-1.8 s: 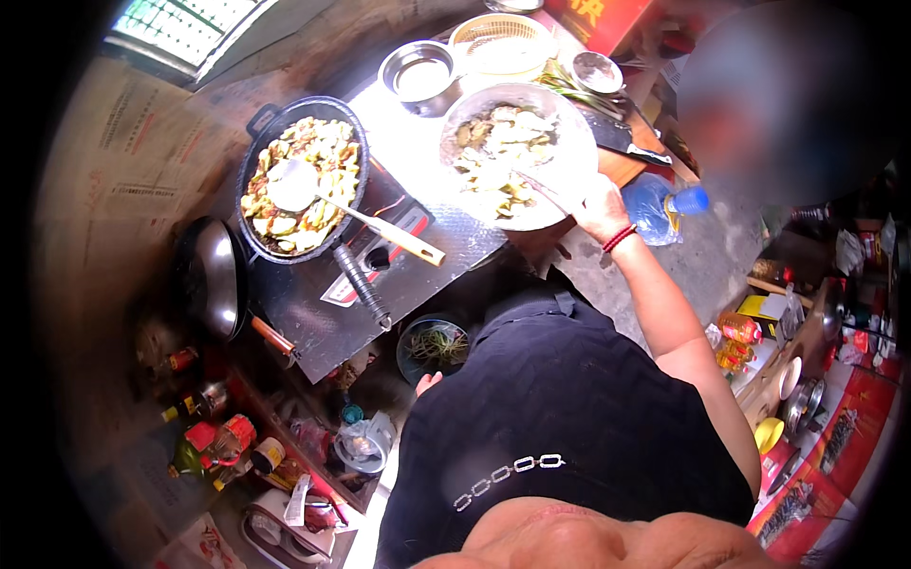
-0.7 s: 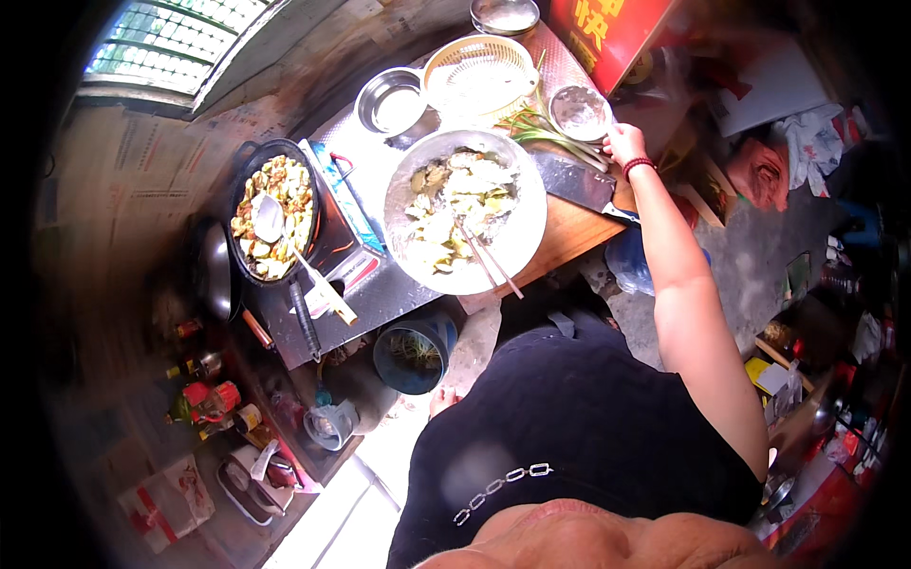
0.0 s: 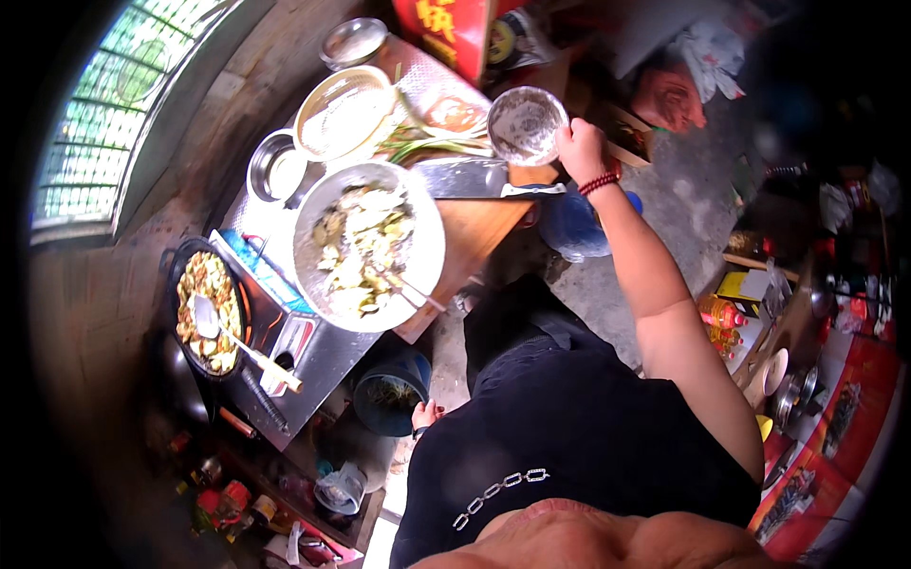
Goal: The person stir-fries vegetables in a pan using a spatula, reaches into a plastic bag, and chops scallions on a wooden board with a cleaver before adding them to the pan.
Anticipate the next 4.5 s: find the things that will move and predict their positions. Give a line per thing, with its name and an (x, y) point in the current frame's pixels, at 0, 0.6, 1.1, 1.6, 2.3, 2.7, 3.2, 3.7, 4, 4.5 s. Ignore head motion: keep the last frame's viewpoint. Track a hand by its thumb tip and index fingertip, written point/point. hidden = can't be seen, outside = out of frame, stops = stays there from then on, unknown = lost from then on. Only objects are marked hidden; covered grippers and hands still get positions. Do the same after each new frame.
small flour-dusted metal bowl: (527, 125) (766, 252) (796, 249) (813, 223) (812, 202) (818, 198) hidden hidden hidden hidden
white plastic sack: hidden hidden (832, 206) (832, 206) (832, 206) (832, 206) (843, 215) (865, 216) (869, 222) (870, 228)
left hand: (431, 398)/(430, 403) (502, 344)/(495, 342) (590, 240)/(583, 234) (714, 121)/(706, 117) (738, 79)/(736, 76) (813, 142)/(814, 141) (841, 196)/(847, 196) (880, 217)/(879, 221) (890, 232)/(890, 237) (886, 227)/(886, 231)
right hand: (562, 125)/(566, 134) (769, 264)/(765, 273) (785, 264)/(779, 268) (797, 241)/(792, 238) (798, 212)/(797, 206) (808, 208)/(807, 205) (847, 211)/(845, 214) (866, 217)/(866, 220) (857, 219)/(857, 223) (859, 220)/(858, 229)

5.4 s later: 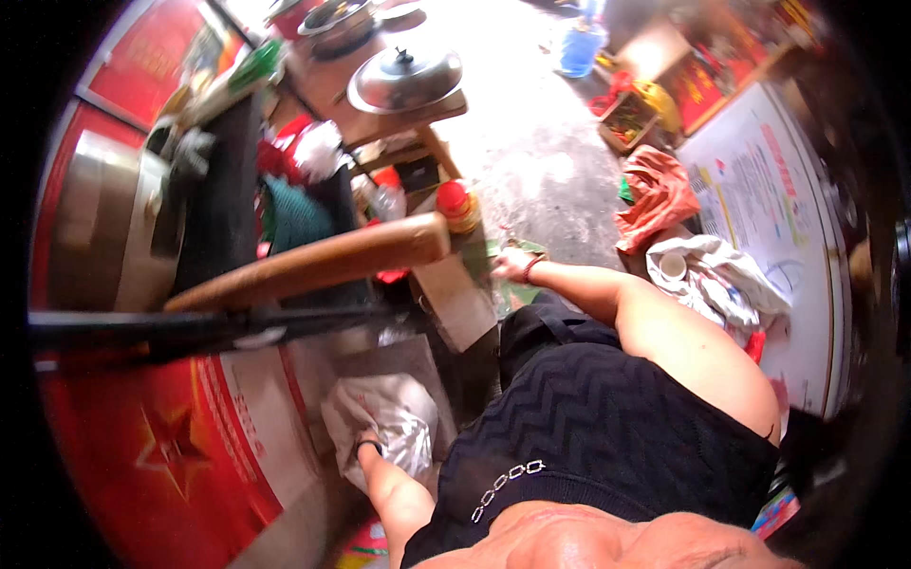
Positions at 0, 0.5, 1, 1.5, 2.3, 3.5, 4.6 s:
white plastic sack: (382, 424) (385, 408) (386, 360) hidden hidden hidden hidden
left hand: (368, 415)/(361, 420) (368, 404)/(353, 402) (498, 231)/(491, 232) (502, 44)/(499, 47) outside outside outside
right hand: (500, 279)/(503, 273) (639, 254)/(642, 254) (621, 153)/(622, 159) (624, 81)/(625, 86) (568, 2)/(569, 8) outside outside

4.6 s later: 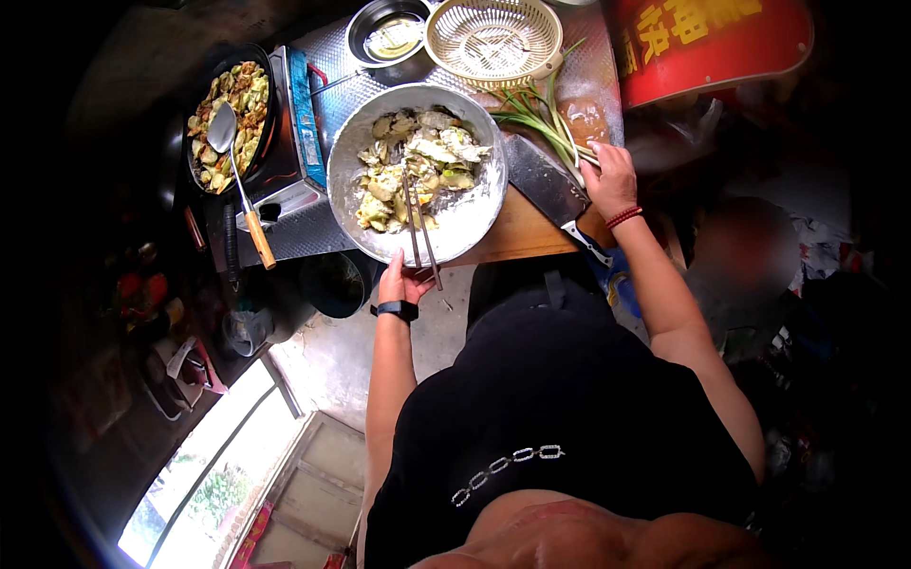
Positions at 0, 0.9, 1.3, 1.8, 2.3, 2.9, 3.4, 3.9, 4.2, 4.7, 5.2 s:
bunch of scallions: (552, 125) (564, 128) (594, 155) (618, 264) (502, 310) (566, 254) (566, 219) (555, 219) (549, 220) (540, 224) (548, 167)
steel cleaver: (549, 186) (549, 186) (549, 186) (549, 186) (549, 186) (576, 207) (660, 215) (600, 201) (559, 216) (531, 188) (629, 186)
left hand: (397, 249)/(414, 247) (360, 216)/(369, 216) (361, 217)/(373, 215) (339, 270)/(358, 275) (513, 287)/(512, 255) (526, 245)/(524, 234) (551, 224)/(534, 204) (529, 237)/(517, 210) (517, 224)/(516, 219) (516, 227)/(513, 229) (526, 155)/(519, 148)
right hand: (588, 162)/(592, 146) (602, 148)/(607, 140) (632, 168)/(638, 156) (668, 276)/(668, 272) (527, 274)/(528, 266) (593, 256)/(599, 234) (654, 264)/(662, 248) (628, 259)/(628, 248) (594, 266)/(597, 259) (571, 233)/(574, 230) (630, 239)/(635, 234)

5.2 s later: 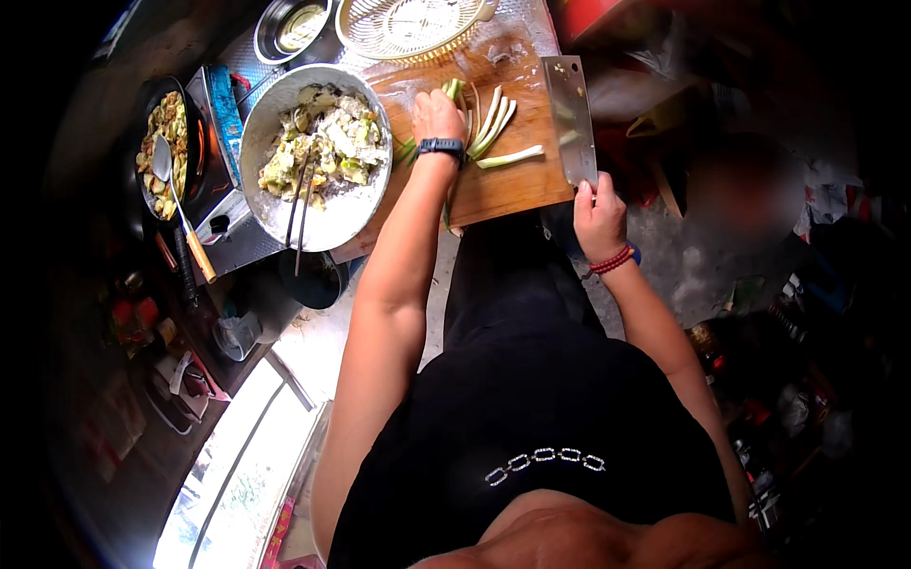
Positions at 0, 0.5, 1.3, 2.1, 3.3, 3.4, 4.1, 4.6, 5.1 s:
bunch of scallions: (447, 117) (478, 137) (454, 158) (445, 169) (444, 168) (444, 170) (443, 163) (442, 165) (439, 171)
steel cleaver: (571, 124) (571, 146) (530, 139) (503, 134) (493, 137) (489, 136) (476, 112) (475, 114) (483, 148)
left hand: (453, 110)/(444, 105) (532, 158)/(503, 120) (491, 155)/(488, 138) (496, 158)/(495, 147) (500, 160)/(503, 144) (500, 160)/(503, 142) (501, 157)/(504, 139) (496, 153)/(493, 138) (489, 165)/(490, 152)
right hand: (582, 186)/(588, 180) (580, 190)/(585, 175) (567, 198)/(566, 172) (558, 190)/(561, 188) (547, 194)/(549, 192) (542, 188)/(544, 186) (523, 165)/(528, 164) (521, 163)/(526, 161) (539, 198)/(541, 198)

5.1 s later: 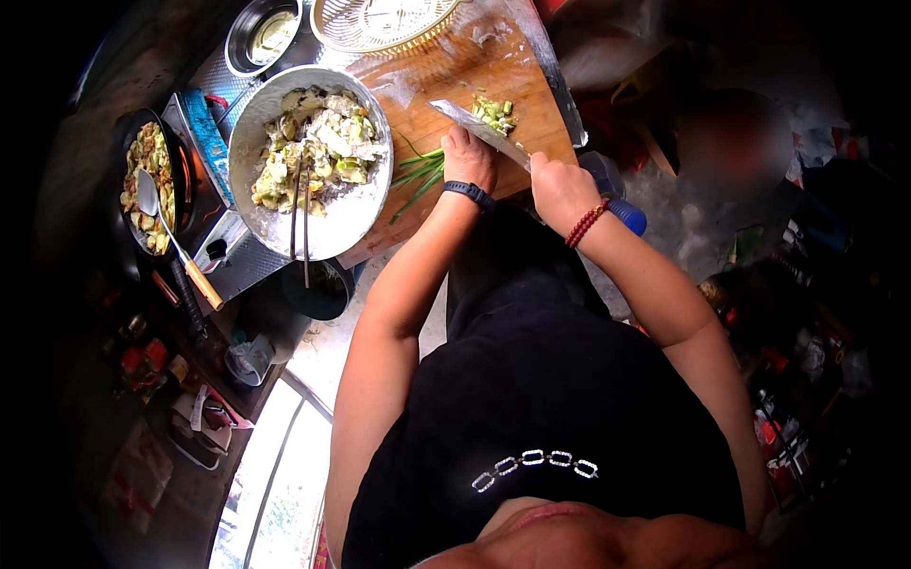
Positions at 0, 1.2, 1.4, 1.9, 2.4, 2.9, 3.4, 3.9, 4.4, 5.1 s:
steel cleaver: (480, 131) (481, 127) (462, 110) (457, 110) (458, 113) (470, 121) (487, 146) (477, 140) (476, 136) (448, 116)
left hand: (484, 149)/(483, 136) (488, 145)/(481, 133) (491, 144)/(482, 134) (493, 146)/(485, 137) (492, 144)/(484, 137) (469, 147)/(458, 141) (482, 149)/(477, 137) (486, 142)/(479, 131) (487, 145)/(482, 130) (488, 152)/(481, 141)
right hand: (543, 174)/(545, 173) (539, 170)/(539, 166) (519, 150)/(519, 146) (515, 148)/(516, 146) (514, 148)/(515, 146) (531, 166)/(537, 166) (548, 185)/(549, 180) (536, 176)/(536, 172) (533, 176)/(534, 170) (507, 151)/(510, 149)

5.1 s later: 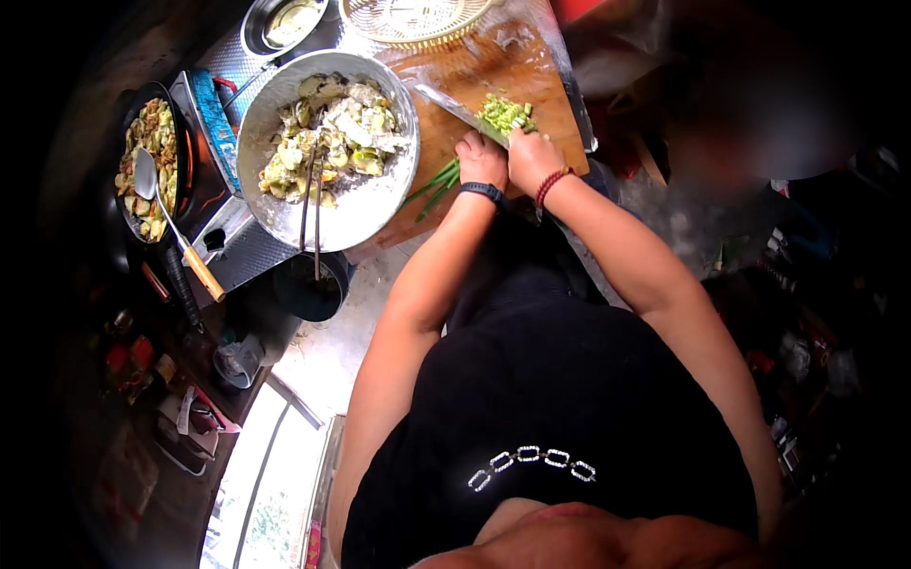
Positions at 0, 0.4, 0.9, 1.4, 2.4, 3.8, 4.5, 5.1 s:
bunch of scallions: (450, 174) (448, 172) (447, 172) (454, 152) (438, 187) (437, 187) (430, 151) (419, 162)
steel cleaver: (461, 112) (470, 117) (466, 112) (472, 104) (462, 119) (466, 125) (543, 101) (574, 140)
left hand: (497, 150)/(490, 138) (492, 149)/(483, 139) (491, 149)/(481, 143) (478, 155)/(458, 144) (490, 156)/(471, 148) (486, 159)/(475, 150) (440, 139)/(428, 124) (514, 157)/(493, 132)
right hand: (518, 148)/(521, 147) (529, 160)/(527, 154) (525, 158)/(524, 155) (515, 145)/(520, 140) (520, 153)/(521, 151) (519, 168)/(521, 163) (569, 147)/(578, 149) (585, 171)/(583, 182)

